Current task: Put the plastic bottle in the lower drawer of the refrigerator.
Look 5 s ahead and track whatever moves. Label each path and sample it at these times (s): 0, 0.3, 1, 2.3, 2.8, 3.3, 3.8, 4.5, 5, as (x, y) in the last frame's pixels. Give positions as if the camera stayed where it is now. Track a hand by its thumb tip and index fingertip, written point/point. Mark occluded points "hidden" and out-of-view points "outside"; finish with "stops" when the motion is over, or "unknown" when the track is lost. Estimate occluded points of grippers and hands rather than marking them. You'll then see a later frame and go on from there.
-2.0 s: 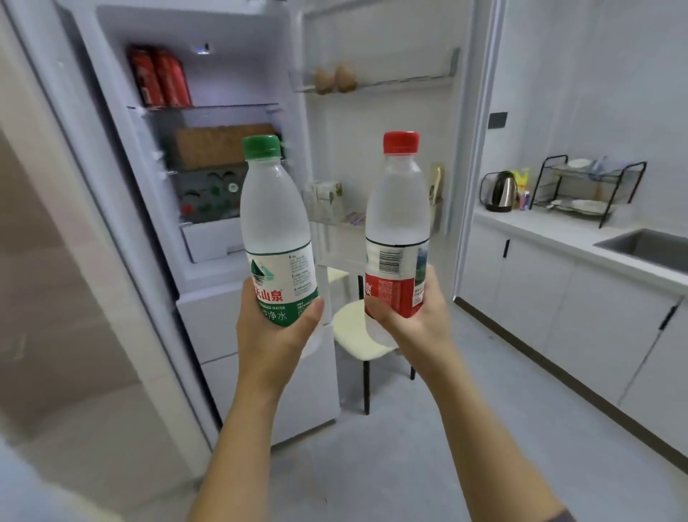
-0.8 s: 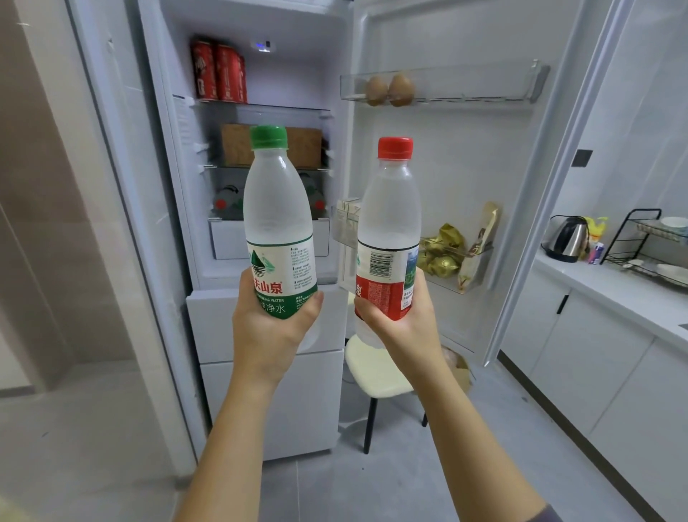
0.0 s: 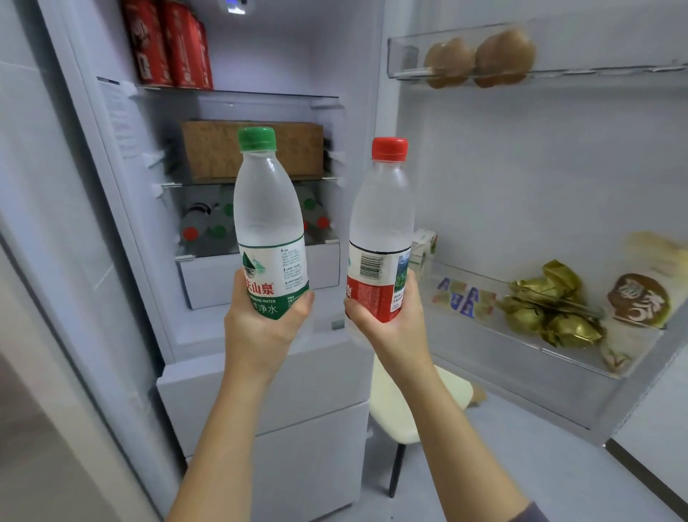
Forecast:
green-capped water bottle: (271, 237) (260, 233) (240, 251) (233, 271) (245, 229) (231, 225) (210, 210) (204, 208) (204, 207)
red-capped water bottle: (380, 243) (338, 232) (300, 231) (263, 226) (263, 226) (263, 226) (263, 226) (263, 226) (272, 245)
left hand: (313, 296)/(279, 269) (296, 284)/(265, 260) (264, 281)/(245, 264) (246, 293)/(228, 278) (222, 253)/(219, 221) (207, 232)/(206, 203) (194, 221)/(196, 210) (203, 211)/(194, 203) (215, 214)/(211, 199)
right hand: (342, 302)/(373, 263) (318, 287)/(343, 254) (284, 274)/(304, 254) (283, 254)/(296, 241) (269, 215)/(269, 216) (245, 233)/(245, 212) (215, 236)/(216, 209) (226, 219)/(222, 214) (271, 227)/(279, 232)

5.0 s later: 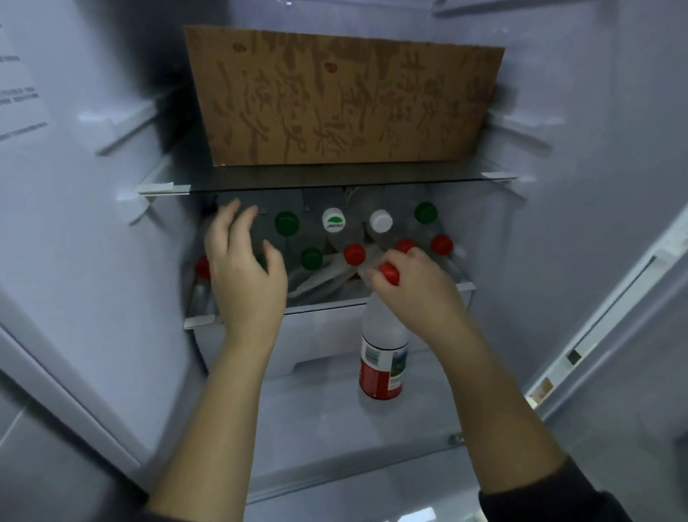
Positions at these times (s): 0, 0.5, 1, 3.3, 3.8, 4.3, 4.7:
red-capped water bottle: (385, 336) (394, 338) (439, 334) (456, 220) (437, 210) (438, 203) (436, 204)
left hand: (261, 242)/(252, 209) (334, 318)/(341, 309) (414, 374)/(415, 316) (396, 204)/(391, 191) (391, 211)/(400, 192) (419, 215)/(415, 182) (401, 216)/(383, 186)
right hand: (366, 269)/(377, 275) (388, 275)/(411, 288) (472, 288)/(472, 307) (473, 236)/(462, 236) (448, 200)/(432, 212) (449, 198)/(434, 210) (449, 207)/(427, 219)

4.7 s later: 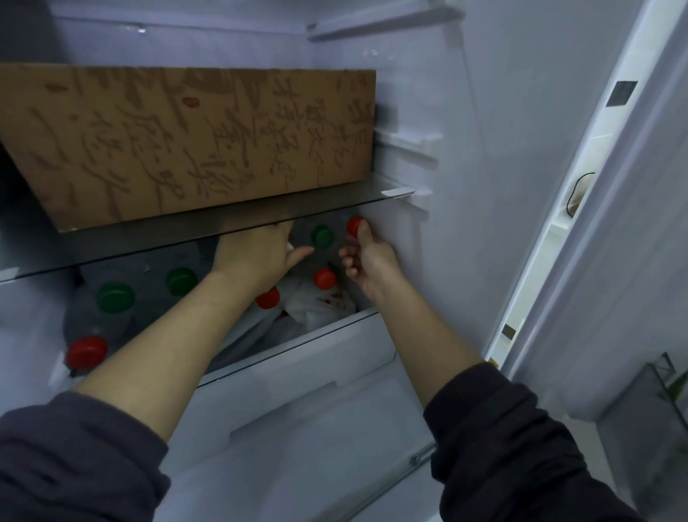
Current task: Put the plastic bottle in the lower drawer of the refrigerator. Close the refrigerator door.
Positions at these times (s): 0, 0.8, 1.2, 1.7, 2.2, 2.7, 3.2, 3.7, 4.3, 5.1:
left hand: (314, 242)/(291, 214) (279, 226)/(246, 226) (221, 232)/(197, 233) (132, 228)/(126, 248) (107, 267)/(111, 272) (100, 278)/(97, 273) (169, 300)/(102, 280) (188, 317)/(88, 283) (346, 497)/(275, 449) outside
right hand: (361, 225)/(343, 239) (329, 239)/(331, 255) (284, 253)/(292, 266) (234, 265)/(257, 283) (241, 288)/(258, 301) (319, 279)/(337, 283) (329, 282)/(354, 286) (331, 306)/(350, 293) (422, 504)/(414, 421) outside

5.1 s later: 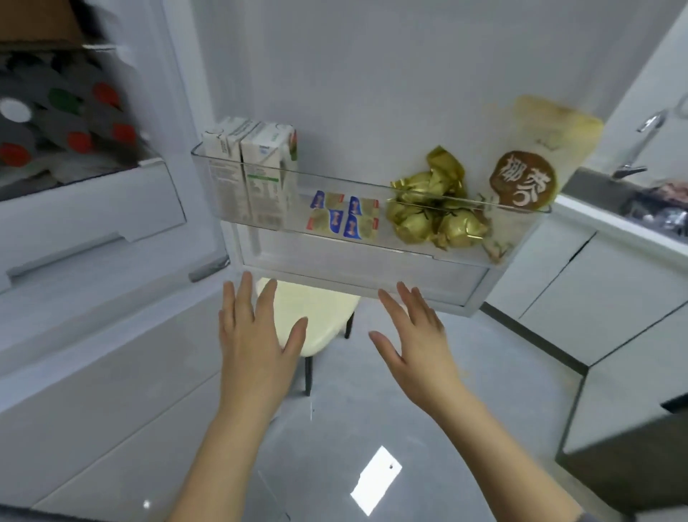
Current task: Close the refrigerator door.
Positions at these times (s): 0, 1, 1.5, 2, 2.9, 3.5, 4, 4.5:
white refrigerator door: (409, 86) (409, 86) (276, 33) (143, 40) outside outside outside outside
left hand: (298, 317)/(271, 280) (477, 243)/(458, 206) (451, 276)/(430, 271) unknown
right hand: (372, 327)/(380, 289) (579, 255)/(585, 206) (628, 235)/(649, 179) (547, 393)/(528, 252) (78, 297)/outside outside outside outside

